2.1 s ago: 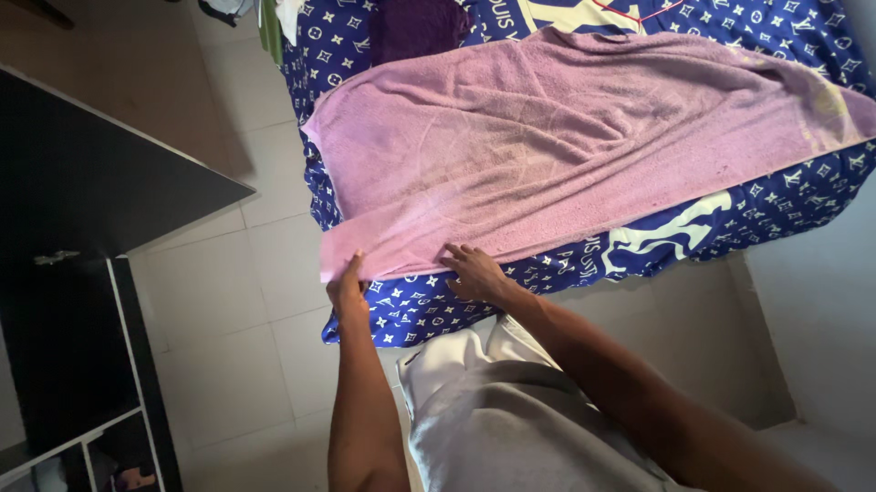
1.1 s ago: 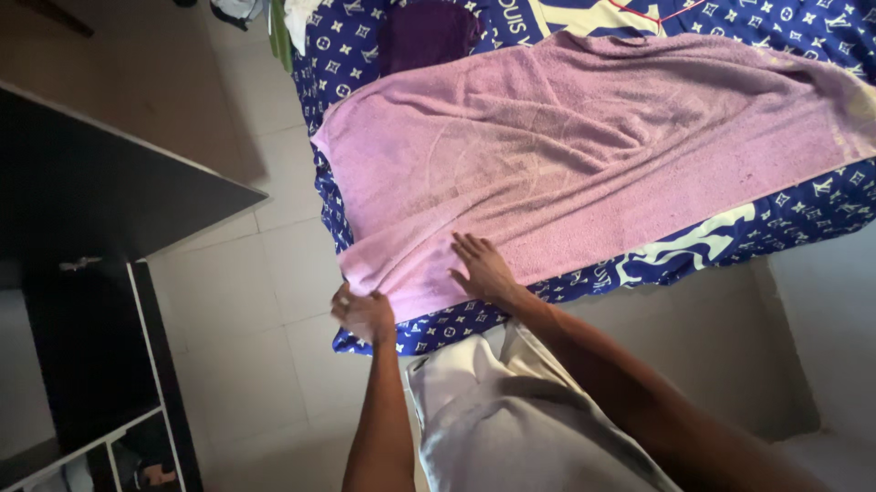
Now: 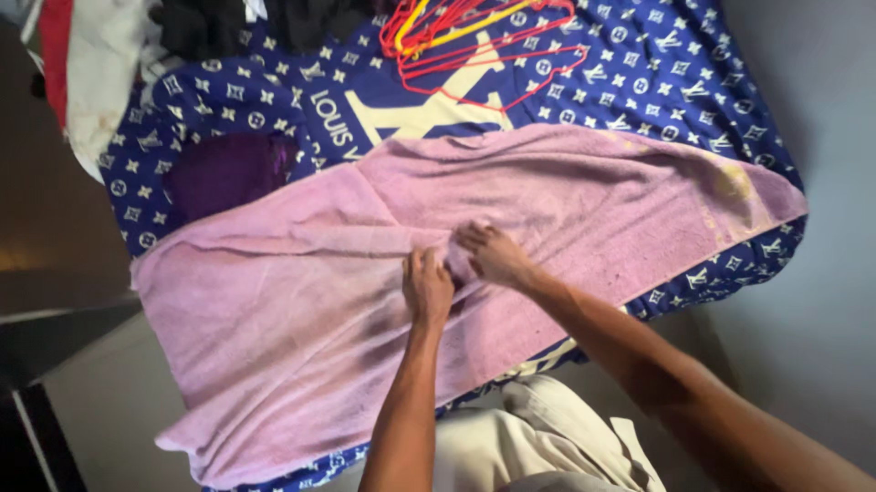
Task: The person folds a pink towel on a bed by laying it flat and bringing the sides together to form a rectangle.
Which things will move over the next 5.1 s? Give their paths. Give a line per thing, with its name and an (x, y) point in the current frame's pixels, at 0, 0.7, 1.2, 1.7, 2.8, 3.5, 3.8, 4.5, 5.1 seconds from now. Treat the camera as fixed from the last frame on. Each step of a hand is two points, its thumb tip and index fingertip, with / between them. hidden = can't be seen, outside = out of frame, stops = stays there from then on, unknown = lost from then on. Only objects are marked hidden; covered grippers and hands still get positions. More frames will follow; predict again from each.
pink towel: (445, 273) (476, 257) (474, 219) (464, 224) (449, 236) (429, 275) (420, 300) (359, 307) (359, 307)
left hand: (440, 268)/(431, 249) (433, 152)/(413, 126) (417, 71)/(420, 70) (436, 81)/(425, 42) (332, 369)/(316, 346) (295, 485)/(281, 457) outside/(251, 489) outside/(24, 482) (24, 406)/(33, 378)
right hand: (475, 261)/(458, 236) (498, 117)/(496, 111) (526, 7)/outside (492, 77)/(496, 32) (356, 387)/(341, 357) outside/(307, 478) outside outside/(98, 483) (72, 420)/(88, 392)

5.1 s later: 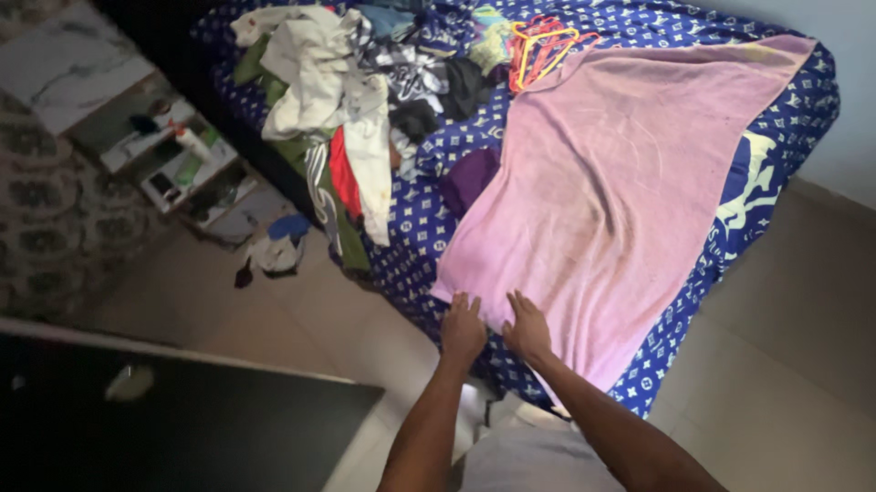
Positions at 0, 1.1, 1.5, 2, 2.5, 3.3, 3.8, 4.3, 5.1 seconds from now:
pink towel: (609, 184) (575, 201) (565, 200) (568, 196) (571, 200) (578, 219) (566, 211) (551, 211) (557, 181)
left hand: (479, 319)/(476, 297) (415, 233)/(413, 235) (372, 211)/(368, 211) (401, 233)/(387, 227) (402, 227)/(394, 213) (421, 267)/(430, 263) (390, 253)/(393, 254) (428, 281)/(440, 268) (539, 325)/(541, 305)
right hand: (508, 321)/(511, 291) (421, 244)/(429, 236) (374, 239)/(383, 221) (444, 277)/(452, 266) (452, 283)/(469, 269) (436, 291)/(444, 281) (401, 267)/(402, 257) (442, 280)/(457, 270) (546, 336)/(555, 317)

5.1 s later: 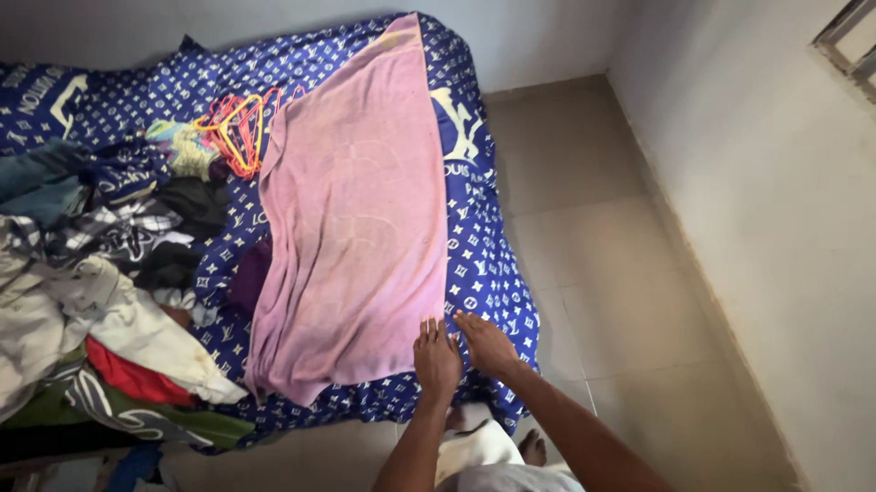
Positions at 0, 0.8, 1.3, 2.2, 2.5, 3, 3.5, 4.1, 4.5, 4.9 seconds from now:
pink towel: (356, 219) (356, 219) (356, 219) (356, 219) (371, 211) (390, 213) stops
left hand: (452, 336)/(440, 319) (510, 201)/(488, 191) (503, 123)/(477, 125) (424, 56)/(404, 62) (394, 39)/(376, 46) (346, 50)/(325, 54) (303, 64)/(292, 67) (289, 51)/(283, 52) (281, 63)/(267, 62) (273, 49)/(265, 45)
right hand: (465, 338)/(457, 317) (525, 205)/(502, 187) (518, 125)/(497, 109) (434, 54)/(413, 45) (401, 46)/(381, 42) (336, 46)/(318, 46) (293, 53)/(285, 57) (291, 58)/(293, 63) (286, 41)/(283, 47) (289, 54)/(283, 60)

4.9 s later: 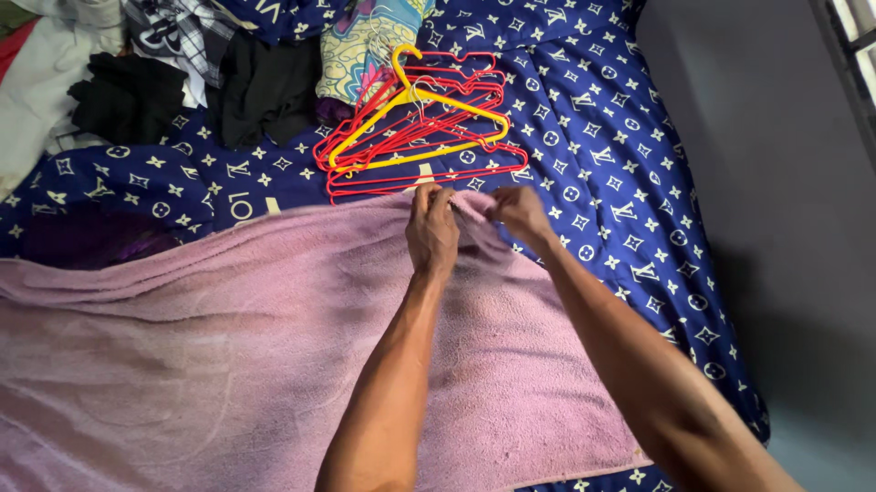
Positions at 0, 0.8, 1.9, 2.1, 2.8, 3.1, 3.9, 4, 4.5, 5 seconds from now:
pink towel: (308, 358) (310, 347) (338, 338) (347, 349) (324, 353) (342, 354) (350, 376) (352, 379) (353, 380) (347, 368)
left hand: (447, 207)/(451, 193) (464, 168)/(475, 153) (537, 190)/(544, 177) (569, 188)/(579, 169) (565, 194)/(562, 196) (587, 266)/(580, 265) (625, 417)/(621, 412) (635, 428)/(634, 419) (625, 432)/(626, 425) (602, 328)/(603, 327)
right hand: (498, 214)/(489, 202) (510, 230)/(490, 219) (640, 188)/(636, 169) (621, 182)/(620, 171) (633, 251)/(627, 255) (618, 276)/(576, 298) (647, 400)/(629, 406) (632, 400)/(618, 413) (615, 404)/(613, 410) (616, 415)/(618, 417)

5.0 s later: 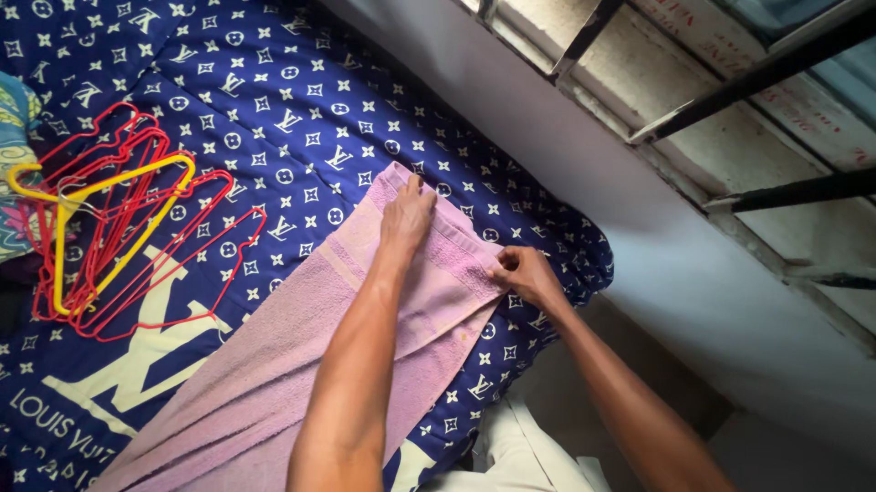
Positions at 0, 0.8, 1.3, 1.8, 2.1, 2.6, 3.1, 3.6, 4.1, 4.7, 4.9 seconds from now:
pink towel: (287, 390) (286, 390) (280, 397) (270, 453) (270, 490) (261, 475) outside outside outside outside (307, 491)
left hand: (427, 203)/(431, 199) (424, 188)/(420, 191) (428, 195)/(422, 195) (422, 303)/(408, 280) (346, 377)/(326, 356) (274, 456)/(243, 441) outside outside outside outside (400, 483)/(390, 474)
right hand: (489, 267)/(497, 263) (496, 260)/(499, 253) (503, 263)/(517, 251) (471, 295)/(456, 280) (393, 349)/(364, 327) (273, 473)/(255, 462) (301, 482)/(287, 482) (364, 491)/(344, 486) (412, 461)/(400, 456) (462, 368)/(468, 362) (478, 304)/(494, 302)

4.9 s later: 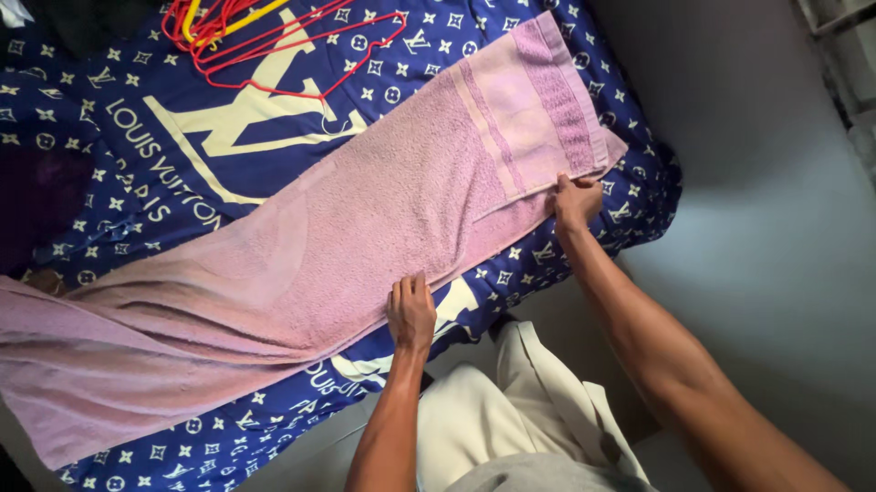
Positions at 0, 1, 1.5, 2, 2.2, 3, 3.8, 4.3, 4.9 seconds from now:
pink towel: (335, 260) (341, 243) (325, 259) (315, 266) (317, 264) (339, 270) (237, 319) (193, 334) (193, 311)
left hand: (427, 287)/(421, 276) (442, 285)/(442, 275) (444, 288)/(437, 274) (387, 318)/(372, 305) (352, 342)/(341, 322) (271, 383)/(259, 366) (162, 401)/(152, 387) (28, 390)/(40, 396) (75, 401)/(93, 401)
right hand: (561, 175)/(574, 181) (587, 149)/(596, 155) (530, 175)/(539, 153) (411, 305)/(401, 289) (381, 323)/(372, 310) (306, 345)/(294, 329) (140, 356)/(114, 332) (107, 404)/(85, 390) (103, 434)/(75, 438)

